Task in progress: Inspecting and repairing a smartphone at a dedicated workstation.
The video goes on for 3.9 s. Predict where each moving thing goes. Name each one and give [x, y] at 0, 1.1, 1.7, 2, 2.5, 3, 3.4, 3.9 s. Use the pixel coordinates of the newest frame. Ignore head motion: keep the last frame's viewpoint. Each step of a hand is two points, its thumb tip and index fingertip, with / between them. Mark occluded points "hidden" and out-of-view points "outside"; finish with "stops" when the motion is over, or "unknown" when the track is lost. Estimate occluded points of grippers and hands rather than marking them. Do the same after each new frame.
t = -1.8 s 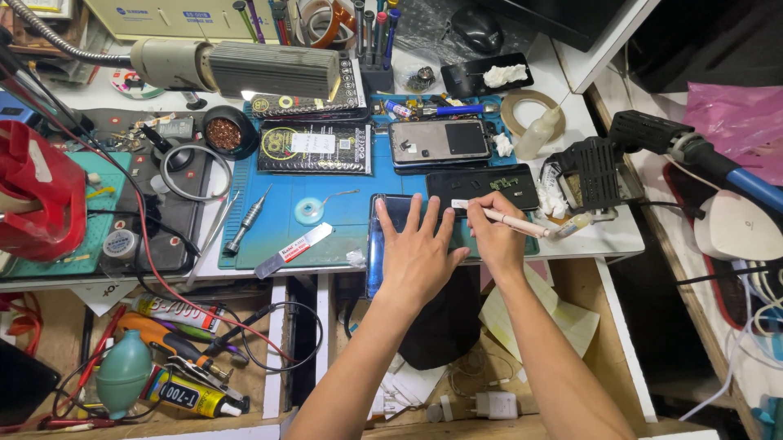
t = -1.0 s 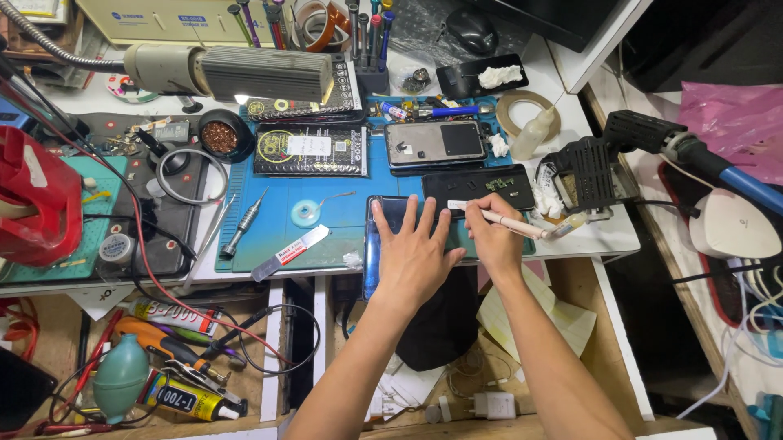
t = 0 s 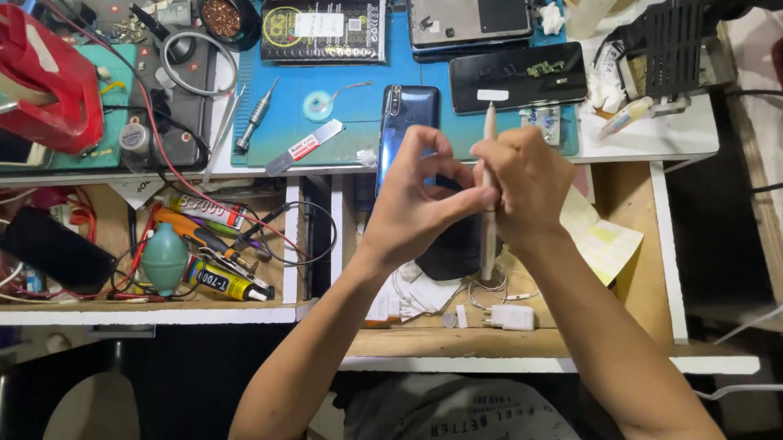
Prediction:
beige pen: [488, 189] [417, 325] [426, 326] stops
left hand: [492, 196]/[448, 162] [418, 314]/[414, 328] [530, 152]/[513, 91] [539, 146]/[526, 102] [470, 191]/[473, 156] [451, 210]/[395, 125] [504, 156]/[494, 105] [505, 141]/[510, 96]
right hand: [478, 155]/[477, 150] [603, 159]/[635, 103] [614, 166]/[638, 115] [618, 166]/[641, 115] [590, 170]/[601, 121] [494, 155]/[485, 136] [515, 156]/[513, 144] [513, 157]/[515, 147]

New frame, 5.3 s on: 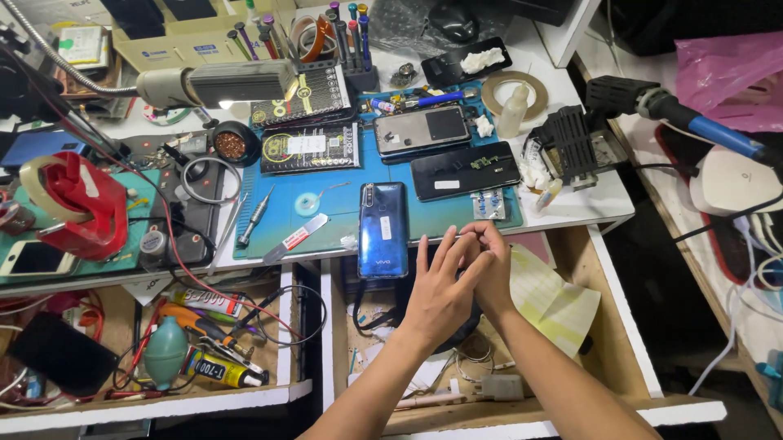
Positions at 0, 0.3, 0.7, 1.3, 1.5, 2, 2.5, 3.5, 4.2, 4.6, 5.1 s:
black phone screen with white label: [465, 171] [465, 171] [465, 171] [465, 171] [465, 171] [470, 170] [468, 168] [468, 137] [412, 176] [396, 192] [390, 193]
left hand: [461, 273]/[492, 253] [455, 243]/[481, 204] [460, 201]/[476, 135] [463, 199]/[475, 138] [467, 199]/[467, 142] [466, 199]/[458, 146] [467, 201]/[454, 152] [476, 180]/[450, 128] [419, 222]/[386, 171] [404, 238]/[372, 181] [397, 240]/[366, 179]
right hand: [465, 238]/[460, 236] [472, 238]/[466, 233] [472, 241]/[467, 234] [472, 238]/[468, 232] [473, 237]/[469, 232] [472, 238]/[469, 232] [473, 239]/[469, 233] [475, 238]/[471, 232] [485, 228]/[475, 217] [476, 223]/[470, 205] [468, 243]/[463, 219]

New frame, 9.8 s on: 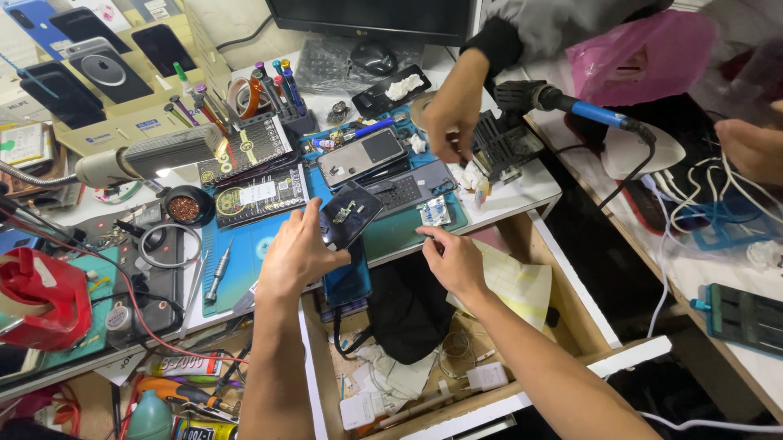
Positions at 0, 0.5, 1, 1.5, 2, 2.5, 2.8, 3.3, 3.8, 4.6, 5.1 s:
black phone screen with white label: [344, 216] [343, 216] [342, 216] [341, 218] [343, 222] [336, 223] [337, 224] [339, 224] [336, 223] [337, 224] [377, 189]
left hand: [349, 256]/[317, 205] [352, 256]/[317, 203] [351, 256]/[316, 203] [347, 256]/[315, 201] [347, 258]/[316, 201] [341, 265]/[314, 206] [343, 267]/[314, 208] [342, 266]/[316, 207] [342, 266]/[313, 207] [341, 265]/[314, 208] [381, 234]/[353, 169]
right hand: [427, 243]/[417, 233] [427, 243]/[417, 233] [429, 243]/[418, 231] [426, 245]/[416, 234] [414, 178]/[407, 173] [426, 183]/[427, 180] [425, 184]/[425, 183] [424, 179]/[421, 180] [426, 181]/[422, 178] [430, 184]/[430, 184] [470, 205]/[475, 207]

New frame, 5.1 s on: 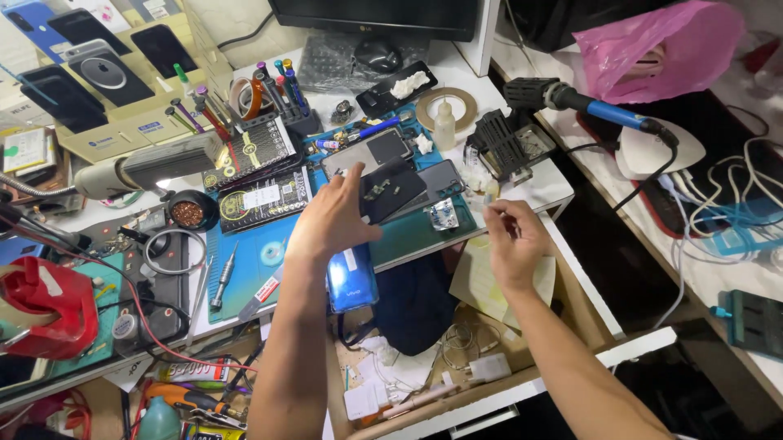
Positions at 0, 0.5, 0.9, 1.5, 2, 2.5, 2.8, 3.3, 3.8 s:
black phone screen with white label: [384, 193] [429, 178] [430, 179] [426, 185] stops
left hand: [389, 237]/[360, 170] [425, 213]/[411, 156] [420, 210]/[413, 156] [412, 205]/[405, 139] [493, 346]/[511, 339] [490, 340]/[506, 330] [490, 340]/[503, 329] [487, 339]/[501, 326] [483, 338]/[499, 325]
right hand: [481, 208]/[486, 209] [514, 206]/[516, 206] [510, 206]/[513, 207] [515, 209]/[518, 210] outside outside outside outside outside

